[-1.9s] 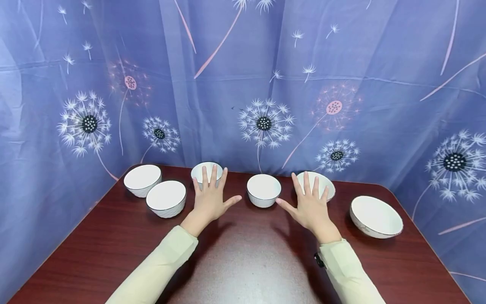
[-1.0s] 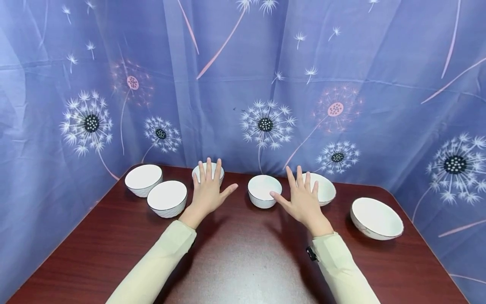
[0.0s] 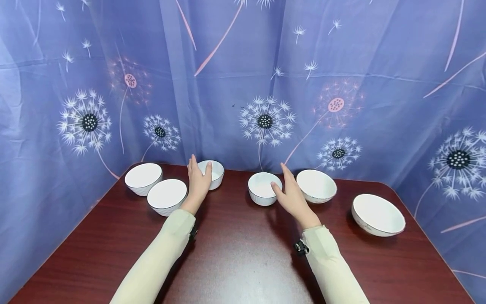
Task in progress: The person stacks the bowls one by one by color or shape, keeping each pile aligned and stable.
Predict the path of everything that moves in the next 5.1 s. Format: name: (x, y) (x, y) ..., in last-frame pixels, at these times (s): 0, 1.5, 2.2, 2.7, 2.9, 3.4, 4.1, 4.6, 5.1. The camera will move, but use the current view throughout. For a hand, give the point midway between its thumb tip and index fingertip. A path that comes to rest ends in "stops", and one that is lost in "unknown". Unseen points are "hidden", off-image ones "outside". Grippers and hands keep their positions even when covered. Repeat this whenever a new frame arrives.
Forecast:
small white bowl with dark rim: (264, 188) (264, 187) (264, 188) (263, 187) (261, 186) (255, 187) (242, 202) (237, 212) (232, 216)
left hand: (203, 159) (199, 177) stops
right hand: (279, 173) (281, 186) (282, 186) (281, 185) (279, 184) (273, 183) (261, 194) (255, 204) (250, 208)

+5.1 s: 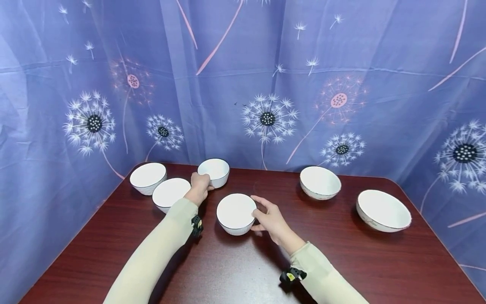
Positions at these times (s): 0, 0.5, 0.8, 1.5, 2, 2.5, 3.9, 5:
small white bowl with dark rim: (236, 214) (236, 216) (236, 216) (236, 215) (236, 216) (236, 215) (236, 220) (237, 228)
small white bowl with dark rim: (213, 173) (216, 173) (216, 173) (220, 170) (221, 170) (222, 172) (230, 195) (237, 207)
left hand: (205, 178) (206, 176) (205, 173) (207, 168) (208, 167) (210, 167) (218, 185) (223, 192)
right hand: (254, 205) (254, 208) (254, 208) (247, 211) stops

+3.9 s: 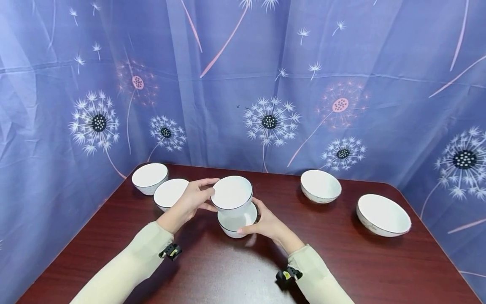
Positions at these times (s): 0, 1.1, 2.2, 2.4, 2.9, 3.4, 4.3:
small white bowl with dark rim: (232, 196) (238, 208) stops
left hand: (219, 186) (225, 193) (227, 196) (226, 197) (225, 197) (222, 197) (198, 185)

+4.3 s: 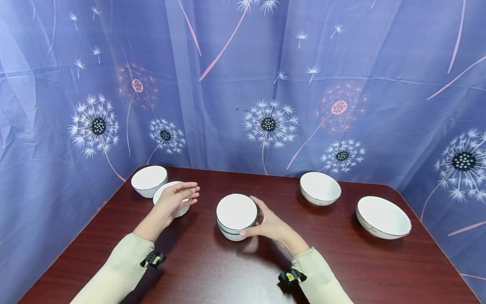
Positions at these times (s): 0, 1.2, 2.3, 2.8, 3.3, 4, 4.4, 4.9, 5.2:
small white bowl with dark rim: (172, 198) (172, 198) (173, 199) (172, 199) (173, 199) (180, 193) (185, 190) (193, 187) (197, 186)
left hand: (197, 187) (152, 185) (161, 200) (161, 201) (163, 201) (167, 195) (172, 191) (178, 186) (182, 184)

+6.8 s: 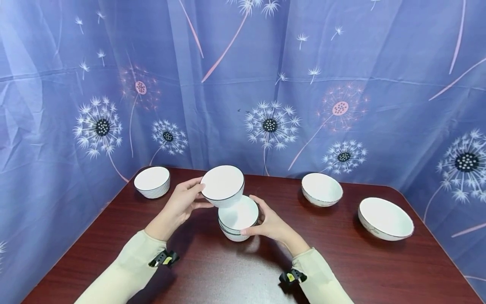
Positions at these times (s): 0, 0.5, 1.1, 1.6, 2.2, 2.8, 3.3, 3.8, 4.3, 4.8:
small white bowl with dark rim: (222, 186) (232, 192) (237, 201) (240, 205) stops
left hand: (209, 182) (218, 186) (222, 191) (226, 194) (226, 195) (223, 198) (222, 198) (212, 193) (183, 177) (151, 168)

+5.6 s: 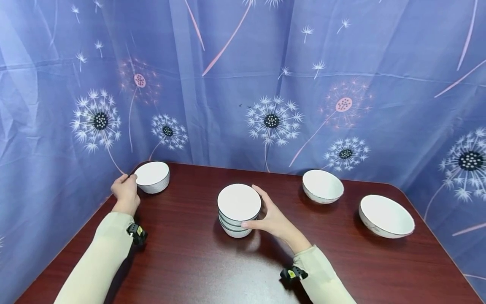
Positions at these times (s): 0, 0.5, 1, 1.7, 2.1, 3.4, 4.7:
small white bowl with dark rim: (152, 177) (152, 177) (152, 177) (152, 177) (155, 175) (182, 165) (221, 166)
left hand: (133, 174) (138, 179) (143, 183) (141, 184) (144, 182) (170, 170) (206, 164)

